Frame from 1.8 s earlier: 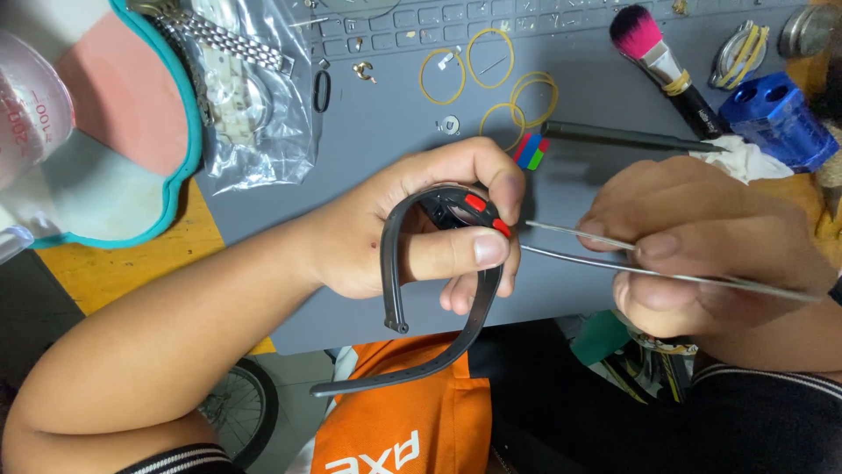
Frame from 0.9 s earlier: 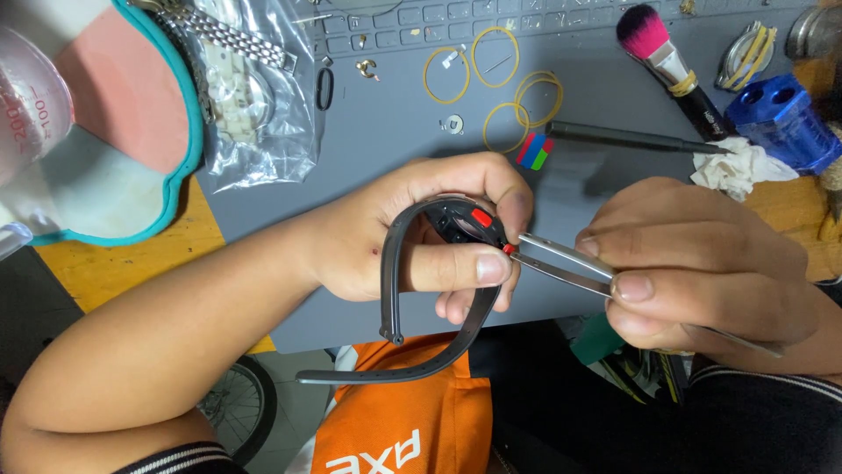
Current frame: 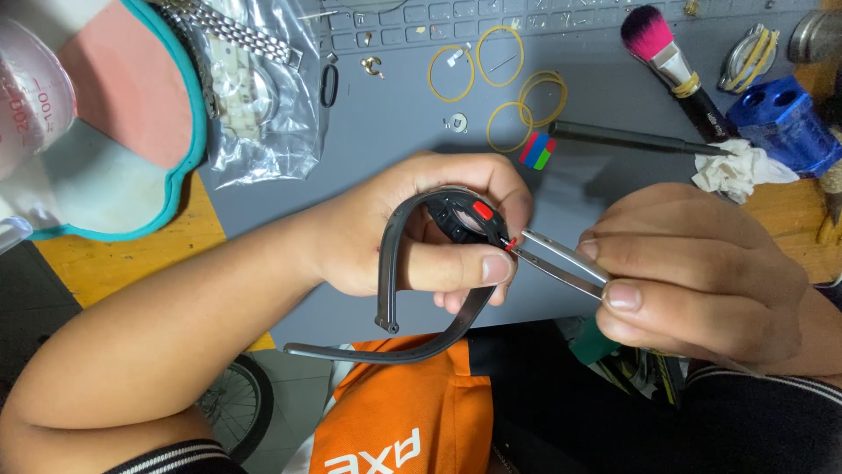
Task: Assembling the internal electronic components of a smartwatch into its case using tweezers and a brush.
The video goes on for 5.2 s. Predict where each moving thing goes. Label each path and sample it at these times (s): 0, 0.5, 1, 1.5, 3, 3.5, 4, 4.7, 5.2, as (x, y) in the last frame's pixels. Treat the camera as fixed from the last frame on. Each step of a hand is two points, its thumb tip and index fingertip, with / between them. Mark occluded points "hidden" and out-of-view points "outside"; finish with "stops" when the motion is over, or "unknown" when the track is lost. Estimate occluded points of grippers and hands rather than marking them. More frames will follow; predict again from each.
black watch case with strap: (466, 215) (467, 214) (466, 216) (466, 221) (458, 195) (458, 192) (462, 199) (464, 185) (477, 211)
metal tweezers: (613, 288) (606, 287) (601, 290) (598, 294) (703, 207) (681, 151) (674, 119) (726, 149) (591, 294)
small red watch button: (512, 244) (512, 241) (512, 245) (510, 252) (569, 143) (569, 143) (569, 143) (590, 120) (521, 222)
black pen-shaped tool: (637, 137) (637, 137) (637, 137) (637, 137) (637, 137) (619, 130) (630, 78) stops
left hand: (508, 269)/(505, 247) (514, 268)/(501, 242) (512, 269)/(495, 239) (509, 276)/(505, 245) (513, 228)/(500, 205) (502, 226)/(488, 190) (500, 240)/(504, 201) (508, 221)/(515, 182) (521, 238)/(517, 194)
right hand: (604, 305)/(617, 292) (598, 310)/(611, 294) (598, 314)/(615, 301) (598, 318)/(617, 306) (710, 223)/(707, 194) (651, 149)/(641, 154) (616, 126)/(631, 123) (689, 138)/(680, 126) (583, 312)/(610, 313)

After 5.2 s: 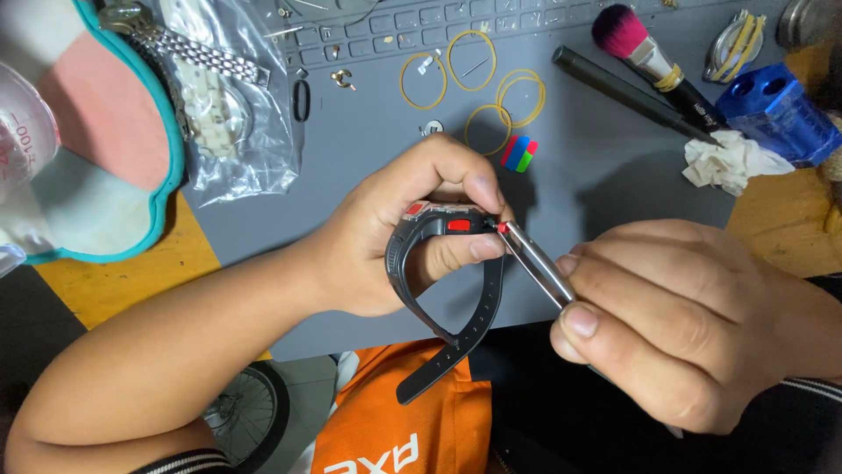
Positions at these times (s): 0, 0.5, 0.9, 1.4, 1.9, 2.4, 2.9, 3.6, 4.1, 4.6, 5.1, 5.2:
black watch case with strap: (447, 222) (446, 231) (447, 232) (444, 234) (442, 243) (447, 245) (449, 245) (453, 239) (451, 233) (446, 225) (441, 234) (446, 237)
metal tweezers: (567, 303) (556, 304) (559, 306) (607, 309) (638, 291) (634, 280) (624, 282) (625, 274) (622, 272) (646, 269) (718, 334) (645, 336)
small red watch button: (501, 228) (492, 234) (494, 232) (496, 236) (496, 255) (501, 260) (505, 267) (506, 252) (502, 246) (497, 238) (490, 252) (492, 259)
left hand: (493, 248)/(487, 203) (487, 252)/(480, 210) (487, 256)/(490, 214) (485, 264)/(486, 223) (480, 280)/(492, 250) (482, 288)/(495, 260) (487, 287)/(499, 260) (488, 279)/(501, 245) (489, 274)/(501, 242) (483, 265)/(495, 244) (484, 286)/(494, 261) (485, 294)/(498, 265)
right hand: (561, 320)/(584, 323) (552, 327)/(573, 322) (557, 316)/(581, 314) (598, 311)/(616, 297) (619, 300)/(635, 284) (646, 301)/(630, 277) (615, 287)/(610, 281) (622, 288)/(599, 270) (600, 311)/(591, 271) (654, 276)/(656, 257) (622, 239)/(616, 249) (567, 258)/(560, 248)

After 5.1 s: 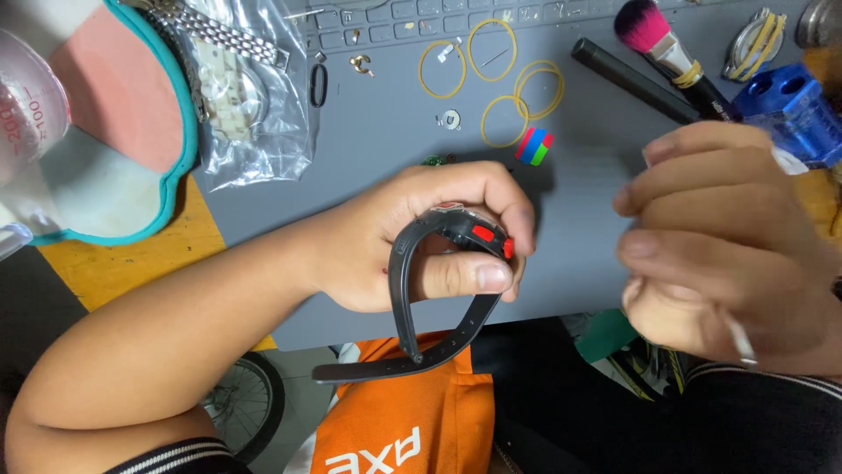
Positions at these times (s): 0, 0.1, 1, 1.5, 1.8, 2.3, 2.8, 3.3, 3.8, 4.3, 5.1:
black watch case with strap: (464, 228) (470, 231) (482, 234) (487, 237) (487, 235) (485, 229) (486, 229) (484, 195) (480, 179) (478, 182) (478, 192)
metal tweezers: (737, 332) (662, 333) (598, 311) (613, 285) (611, 281) (610, 267) (605, 260) (634, 236) (609, 255) (603, 267) (598, 279)
small red watch button: (508, 248) (512, 256) (521, 253) (527, 242) (527, 237) (525, 231) (523, 229) (520, 199) (517, 184) (513, 189) (512, 194)
left hand: (508, 280)/(516, 256) (509, 288)/(520, 260) (518, 278)/(518, 242) (517, 259)/(510, 218) (516, 253)/(506, 216) (512, 248)/(504, 218) (506, 249)/(500, 218) (519, 233)/(513, 195) (509, 210)/(510, 184) (503, 212)/(497, 199) (506, 216)/(494, 207)
right hand: (641, 238)/(636, 248) (585, 256)/(579, 246) (551, 263)/(535, 236) (538, 246)/(539, 234) (538, 237)/(538, 226) (538, 235)/(530, 224) (539, 232)/(531, 235) (551, 204)/(555, 168) (532, 208)/(525, 182) (532, 218)/(520, 190) (523, 224)/(522, 193)

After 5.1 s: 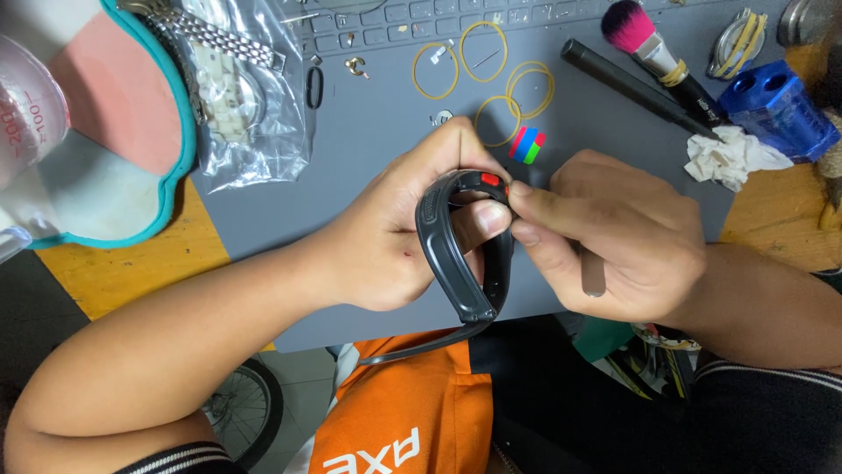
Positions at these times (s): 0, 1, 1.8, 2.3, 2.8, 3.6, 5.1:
black watch case with strap: (474, 187) (481, 192) (549, 231) (556, 379) (547, 344) (526, 283) (514, 292)
metal tweezers: (592, 271) hidden (662, 322) (702, 369) (641, 349) (638, 322) (621, 323)
left hand: (501, 210)/(489, 202) (502, 218)/(495, 182) (501, 326)/(555, 168) (521, 415)/(551, 345) (516, 382)/(516, 352) (425, 380)/(405, 303) (509, 321)/(527, 270)
right hand: (518, 220)/(516, 189) (626, 200)/(597, 173) (605, 268)/(616, 237) (654, 305)/(672, 300) (590, 322)/(582, 274) (600, 283)/(575, 249) (587, 254)/(559, 250)

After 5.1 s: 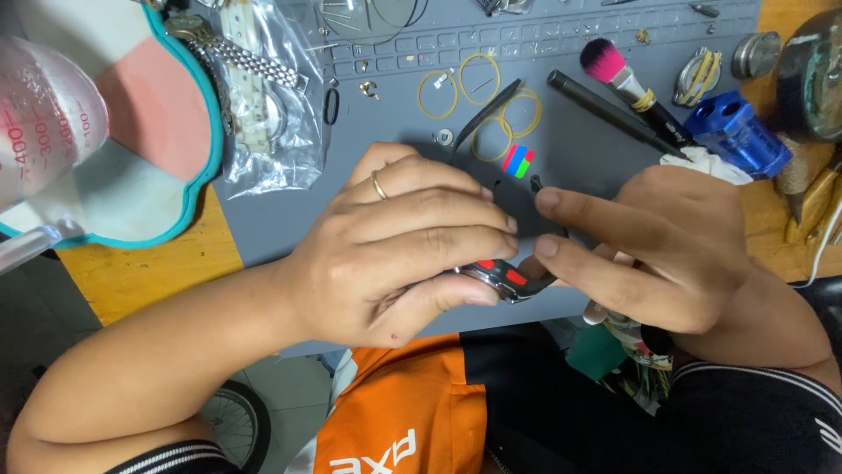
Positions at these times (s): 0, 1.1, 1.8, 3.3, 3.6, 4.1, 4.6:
black watch case with strap: (500, 278) (406, 101) (398, 167) (339, 164) stops
metal tweezers: (596, 311) hidden (582, 128) (582, 128) (590, 140) (603, 122) (589, 122)
left hand: (493, 288)/(509, 251) (361, 78)/(431, 50) (347, 174)/(346, 168) (476, 240)/(466, 206) (480, 238)/(472, 201) (516, 247)/(518, 175) (520, 252)/(509, 169)
right hand: (562, 246)/(538, 243) (600, 96)/(605, 60) (496, 254)/(495, 201) (615, 125)/(611, 111) (595, 150)/(592, 130) (607, 119)/(597, 107) (598, 106)/(596, 105)

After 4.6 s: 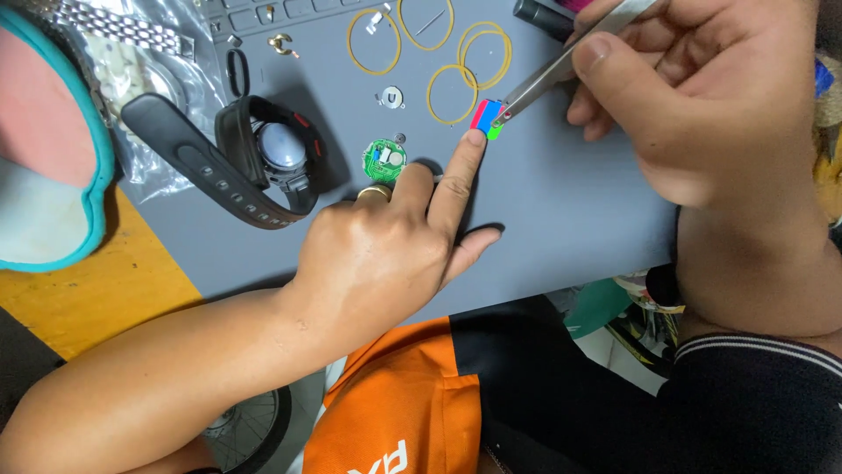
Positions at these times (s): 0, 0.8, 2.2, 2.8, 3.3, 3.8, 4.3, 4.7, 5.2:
metal tweezers: (574, 58) (514, 199) (423, 178) (431, 181) (431, 175) (424, 163) (441, 193) stops
red, blue and green striped film: (488, 118) (416, 238) (457, 162) (465, 167) (467, 161) (463, 161) (491, 189) (494, 190) (488, 198)
pink-bristled brush: (578, 4) (578, 4) (627, 177) (596, 211) (616, 171) (592, 202) (536, 187) (545, 186) (544, 192)
left hand: (498, 230)/(475, 131) (462, 245)/(468, 184) (409, 193)/(419, 206) (420, 196)/(424, 211) (418, 191)/(427, 204) (415, 183)/(425, 199) (430, 211)/(445, 197) (430, 211)/(450, 197) (433, 213)/(443, 210)
right hand: (584, 34)/(581, 34) (534, 217)/(552, 179) (680, 201)/(647, 226) (571, 218)/(557, 177) (578, 177)/(583, 137) (550, 203)/(539, 176) (486, 193)/(500, 182) (493, 187)/(507, 185) (482, 199)/(499, 195)

